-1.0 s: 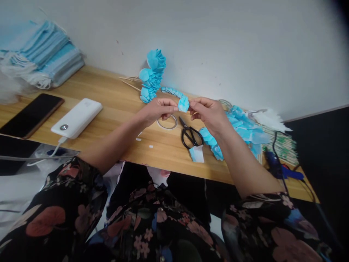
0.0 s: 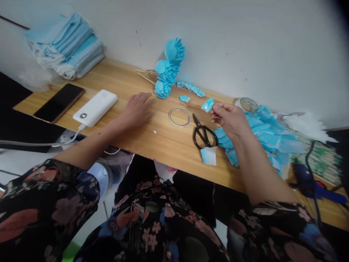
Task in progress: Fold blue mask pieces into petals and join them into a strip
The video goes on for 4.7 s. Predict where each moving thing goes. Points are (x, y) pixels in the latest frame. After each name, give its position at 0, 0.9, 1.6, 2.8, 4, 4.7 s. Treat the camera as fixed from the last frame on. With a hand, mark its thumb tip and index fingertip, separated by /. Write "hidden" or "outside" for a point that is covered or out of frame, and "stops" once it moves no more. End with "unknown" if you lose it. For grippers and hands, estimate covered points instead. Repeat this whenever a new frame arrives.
blue mask petal: (207, 105) (205, 96) (214, 93) (205, 96) stops
left hand: (153, 111)/(157, 101) (167, 110)/(173, 101) (193, 93)/(198, 94) (194, 94)/(194, 96) (197, 95)/(200, 97) (198, 97)/(200, 99)
right hand: (207, 104)/(212, 109) (207, 97)/(210, 101) (214, 96)/(218, 97) (210, 98)/(210, 101) stops

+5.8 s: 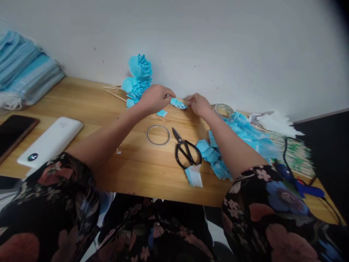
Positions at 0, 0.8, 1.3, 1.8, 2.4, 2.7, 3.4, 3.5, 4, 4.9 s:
blue mask petal: (162, 114) (159, 112) (171, 112) (171, 122) (168, 123) (170, 122) (172, 122) (172, 122) (169, 124) (174, 124)
left hand: (167, 97)/(173, 97) (147, 102)/(155, 103) (165, 110)/(159, 121) (168, 124)/(163, 128) (171, 121)/(167, 122) (171, 120)/(168, 123) (171, 122)/(168, 124) (172, 122)/(168, 125) (172, 120)/(167, 124) (173, 128)/(170, 129)
right hand: (193, 103)/(187, 101) (164, 114)/(166, 114) (171, 115)/(176, 117) (174, 124)/(172, 114) (174, 123)/(175, 113) (175, 124)/(173, 131) (172, 124)/(175, 130) (172, 124)/(175, 130) (178, 119)/(175, 124) (177, 120)/(180, 109)

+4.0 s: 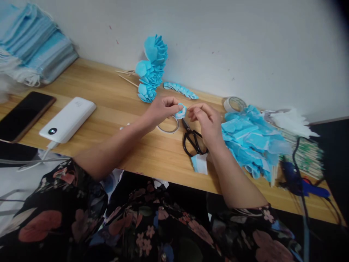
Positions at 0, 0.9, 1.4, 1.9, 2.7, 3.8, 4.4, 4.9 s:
blue mask petal: (181, 111) (186, 112) (187, 116) (186, 105) (183, 107) (185, 106) (187, 104) (188, 105)
left hand: (184, 107)/(178, 111) (185, 115)/(181, 117) (184, 118)/(180, 120) (183, 110)/(179, 113) (182, 112)/(179, 116) (180, 108)/(178, 110) (182, 109)/(178, 111) (179, 106)/(179, 107)
right hand: (191, 106)/(187, 112) (190, 107)/(193, 96) (193, 107)/(193, 97) (190, 110)/(188, 113) (186, 111)/(184, 114) (185, 112)/(188, 113) (193, 107)/(190, 107) (192, 109)/(191, 114)

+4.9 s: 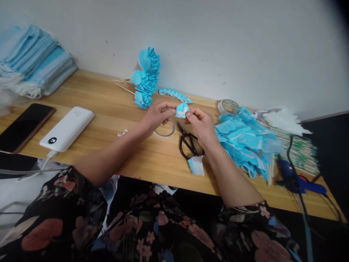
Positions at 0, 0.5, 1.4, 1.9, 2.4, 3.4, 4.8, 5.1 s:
blue mask petal: (182, 110) (181, 108) (180, 109) (180, 110) (179, 109) (175, 116) (179, 113) (179, 112)
left hand: (174, 111)/(173, 111) (179, 116)/(179, 118) (176, 115)/(176, 117) (176, 116)/(175, 118) (177, 115)/(176, 117) (181, 114)/(174, 115) (176, 114)/(175, 117) (178, 115)/(176, 117)
right hand: (185, 113)/(186, 118) (183, 114)/(180, 117) (182, 116)/(179, 119) (181, 116)/(179, 119) (183, 114)/(179, 117) (179, 117)/(178, 120) (181, 114)/(180, 118) (181, 115)/(180, 118)

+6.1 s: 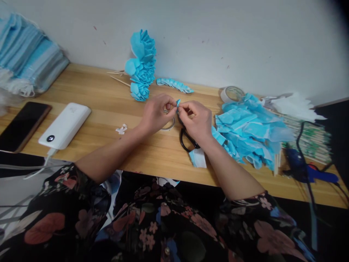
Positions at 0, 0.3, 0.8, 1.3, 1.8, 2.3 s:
left hand: (174, 109)/(174, 110) (174, 109)/(174, 111) (174, 109)/(173, 111) (174, 107)/(173, 110) (173, 104)/(170, 109) (138, 92)/(136, 99)
right hand: (179, 108)/(176, 113) (180, 109)/(176, 113) (180, 109)/(176, 112) (181, 109)/(176, 111) (181, 108)/(177, 110) (185, 100)/(186, 104)

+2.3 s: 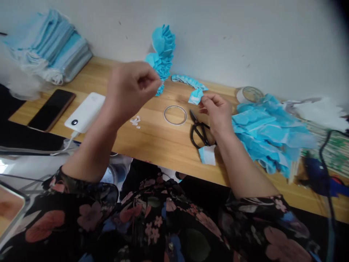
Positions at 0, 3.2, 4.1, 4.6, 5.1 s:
blue mask petal: (196, 97) hidden hidden hidden (203, 94)

